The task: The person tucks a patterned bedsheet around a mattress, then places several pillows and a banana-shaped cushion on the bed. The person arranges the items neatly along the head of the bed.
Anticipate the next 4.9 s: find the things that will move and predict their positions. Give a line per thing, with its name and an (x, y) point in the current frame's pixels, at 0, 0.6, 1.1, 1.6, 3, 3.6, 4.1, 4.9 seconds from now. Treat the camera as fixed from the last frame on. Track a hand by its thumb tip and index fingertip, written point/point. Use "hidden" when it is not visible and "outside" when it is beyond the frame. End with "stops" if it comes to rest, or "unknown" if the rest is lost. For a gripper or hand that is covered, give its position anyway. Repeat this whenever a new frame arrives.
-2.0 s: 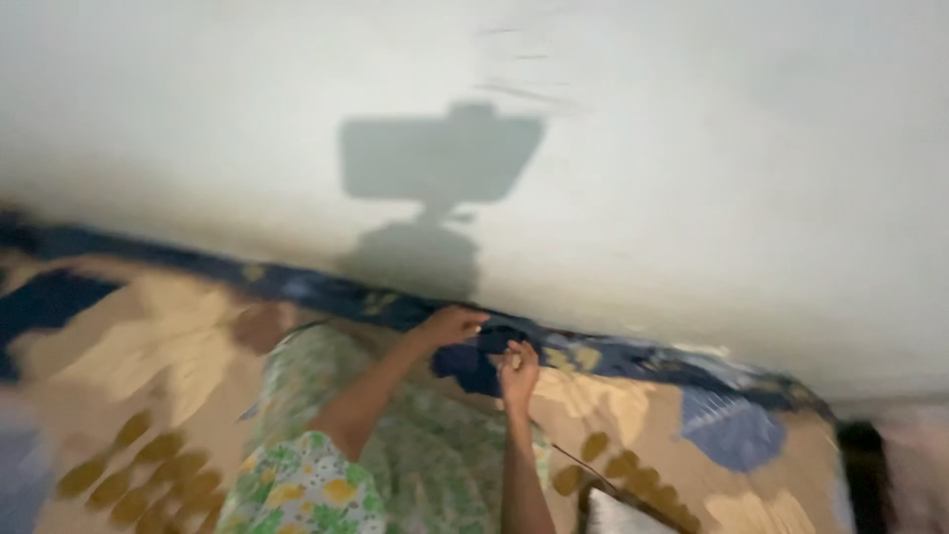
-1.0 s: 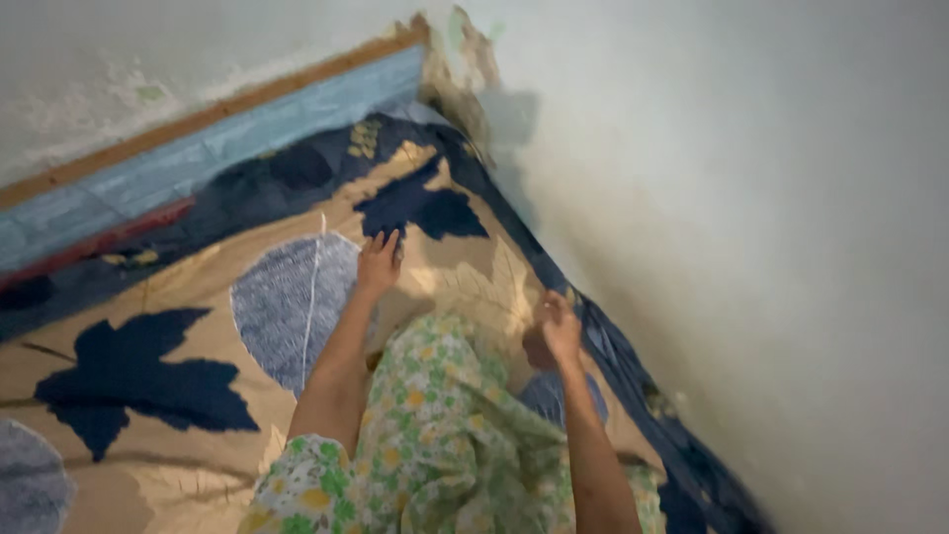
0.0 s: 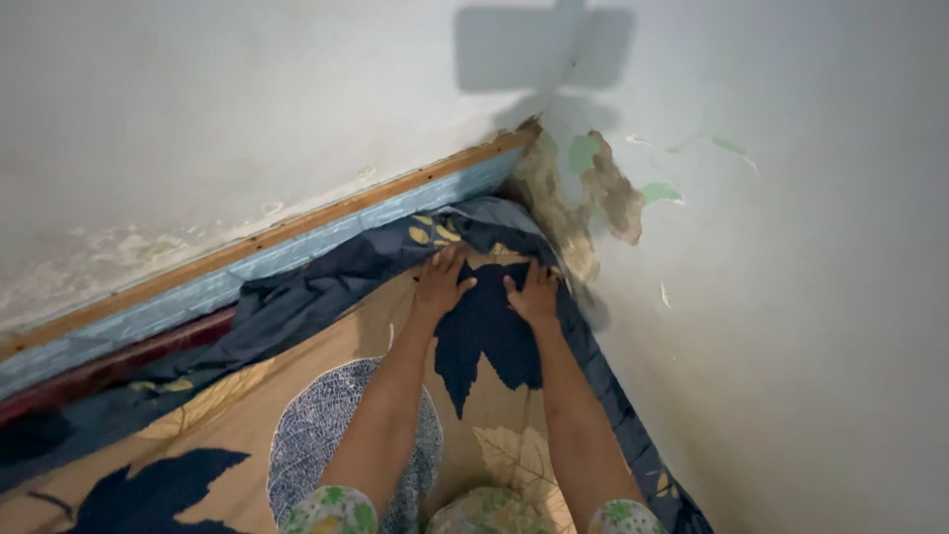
leaf-patterned bedsheet: (341, 393) (334, 385) (253, 491) (274, 468) (335, 429) (308, 426) (324, 409) (302, 412)
left hand: (475, 280)/(463, 249) (481, 266)/(465, 235) (441, 323)/(439, 286) (401, 330)/(387, 304) (389, 270)/(333, 293) (324, 269)/(323, 281) (393, 261)/(367, 250) (371, 241)/(373, 247)
right hand: (503, 275)/(536, 252) (539, 325)/(554, 290) (585, 342)/(581, 318) (488, 247)/(490, 229) (469, 219)/(483, 205) (469, 219)/(476, 202) (477, 209)/(477, 206) (445, 235)/(461, 216)

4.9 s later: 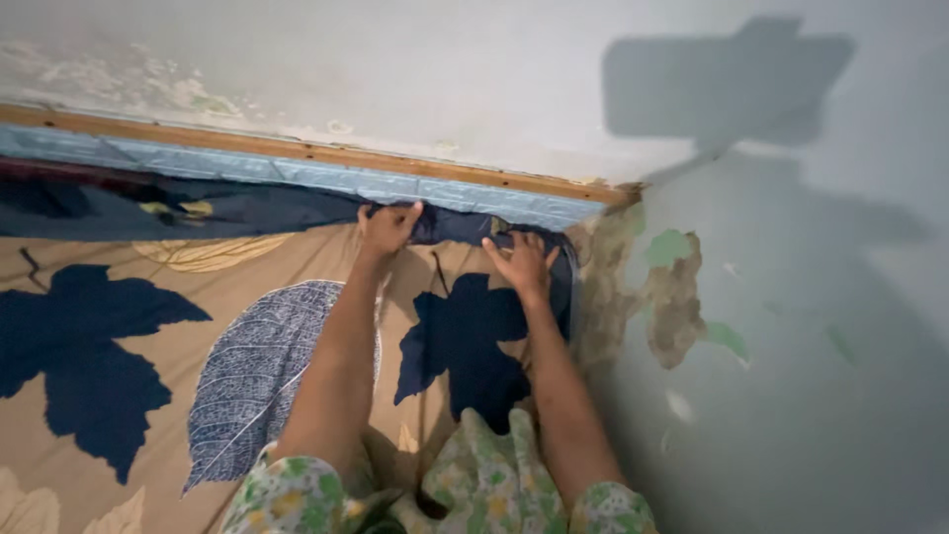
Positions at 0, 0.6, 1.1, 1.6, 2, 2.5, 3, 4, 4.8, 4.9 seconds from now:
leaf-patterned bedsheet: (259, 334) (251, 329) (168, 349) (46, 386) (63, 390) (44, 373) (84, 373) (84, 356) (104, 357) (108, 356)
left hand: (416, 214)/(415, 220) (391, 229)/(386, 224) (246, 199)/(242, 187) (243, 211)/(239, 203) (243, 240)/(251, 223) (266, 206)/(245, 164) (305, 231)/(297, 205) (278, 234)/(258, 206) (276, 214)/(270, 205) (292, 224)/(286, 204)
right hand: (486, 249)/(512, 239) (495, 231)/(504, 237) (498, 221)/(509, 226) (337, 218)/(335, 208) (320, 241)/(317, 201) (342, 207)/(344, 193) (336, 224)/(349, 212) (332, 206)/(350, 192) (388, 219)/(424, 221) (389, 220)/(427, 219)

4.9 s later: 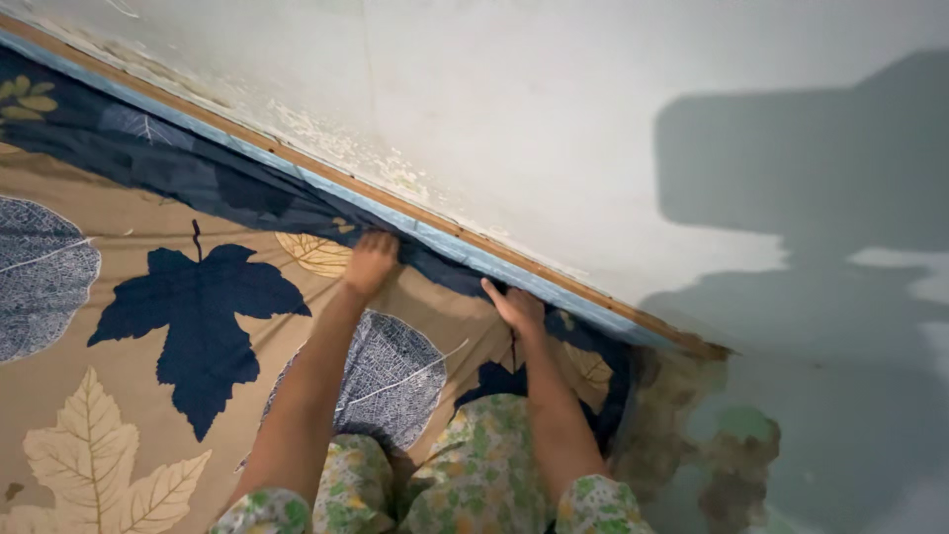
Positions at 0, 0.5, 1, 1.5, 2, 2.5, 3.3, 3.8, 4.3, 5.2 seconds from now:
leaf-patterned bedsheet: (222, 326) (220, 330) (203, 328) (183, 327) (162, 318) (130, 331) (131, 312) (123, 304) (104, 300) (99, 327)
left hand: (401, 258)/(401, 239) (442, 262)/(436, 255) (310, 208)/(257, 215) (284, 192)/(278, 207) (287, 205)/(285, 207) (258, 196)/(266, 206) (300, 221)/(296, 193) (315, 210)/(308, 203) (278, 212)/(265, 178) (329, 288)/(298, 253)
right hand: (483, 282)/(512, 287) (445, 293)/(458, 271) (373, 264)/(374, 226) (330, 226)/(369, 211) (322, 219)/(322, 210) (303, 205)/(318, 207) (307, 225)/(319, 214) (293, 240)/(311, 205) (299, 230)/(310, 184) (318, 274)/(329, 229)

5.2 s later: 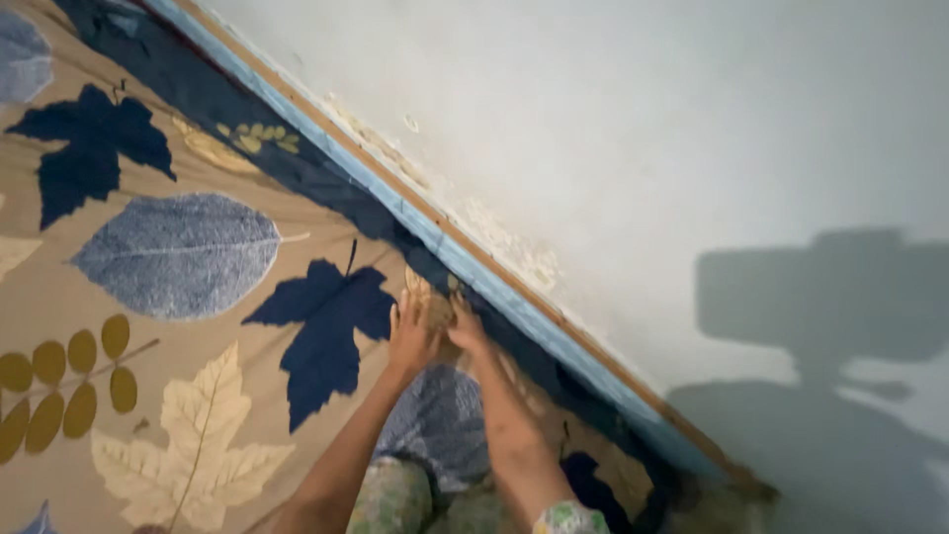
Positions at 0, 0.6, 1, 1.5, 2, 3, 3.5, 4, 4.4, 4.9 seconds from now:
leaf-patterned bedsheet: (245, 311) (178, 399) stops
left hand: (438, 333)/(426, 298) (455, 440)/(453, 418) (398, 456)/(392, 434) (328, 422)/(327, 398) (84, 358)/(87, 334) outside outside outside outside outside
right hand: (431, 319)/(449, 286) (475, 467)/(482, 444) (405, 475)/(459, 432) (402, 431)/(455, 413) (191, 349)/(212, 324) outside outside outside outside outside

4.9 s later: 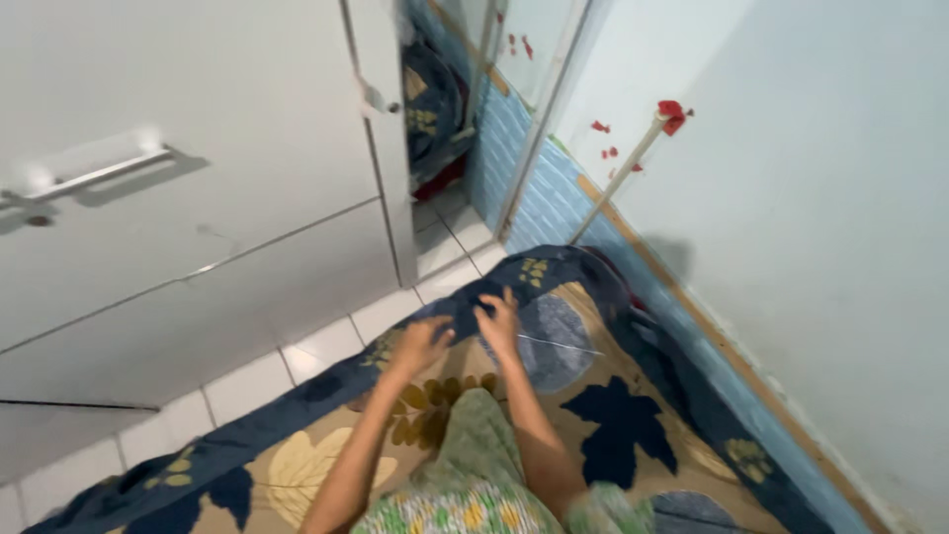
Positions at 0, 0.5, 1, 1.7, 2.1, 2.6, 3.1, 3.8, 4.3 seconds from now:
leaf-patterned bedsheet: (549, 408) (549, 408) (549, 408) (549, 408) (549, 408) (549, 408) (549, 408) outside outside
left hand: (451, 333)/(448, 319) (538, 246)/(537, 234) (577, 237)/(577, 226) (652, 341)/(660, 334) (569, 330)/(578, 332) (526, 317)/(538, 318) (536, 283)/(553, 285) (582, 296)/(610, 299) (611, 319)/(630, 312)
right hand: (474, 305)/(481, 292) (554, 231)/(570, 216) (639, 144)/(672, 113) (708, 314)/(725, 313) (601, 347)/(615, 356) (531, 367)/(543, 381) (534, 315)/(543, 324) (591, 330)/(593, 334) (602, 331)/(595, 342)

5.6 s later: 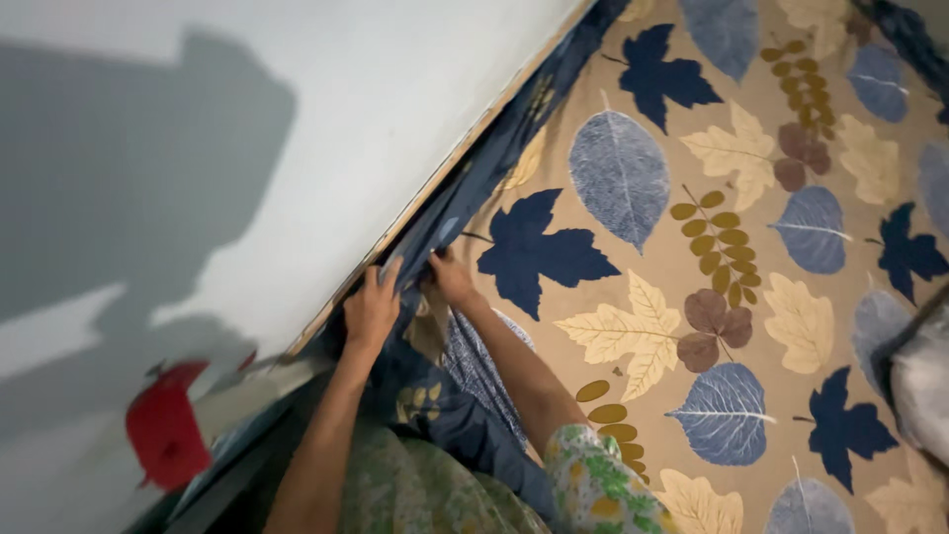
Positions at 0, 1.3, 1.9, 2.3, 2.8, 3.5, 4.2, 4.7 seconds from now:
leaf-patterned bedsheet: (675, 282) (650, 266) (652, 253) (668, 248) (662, 241) (660, 234) (650, 237) (651, 231)
left hand: (396, 292)/(397, 259) (363, 328)/(346, 314) (364, 320)/(345, 300) (375, 321)/(354, 297) (365, 339)/(350, 317) (368, 342)/(344, 308) (372, 341)/(347, 307) (377, 336)/(344, 302)
right hand: (426, 281)/(426, 248) (382, 280)/(380, 274) (385, 295)/(387, 288) (372, 289)/(367, 271) (371, 286)/(372, 265) (391, 298)/(392, 254) (382, 273)/(385, 256) (380, 269)/(389, 257)

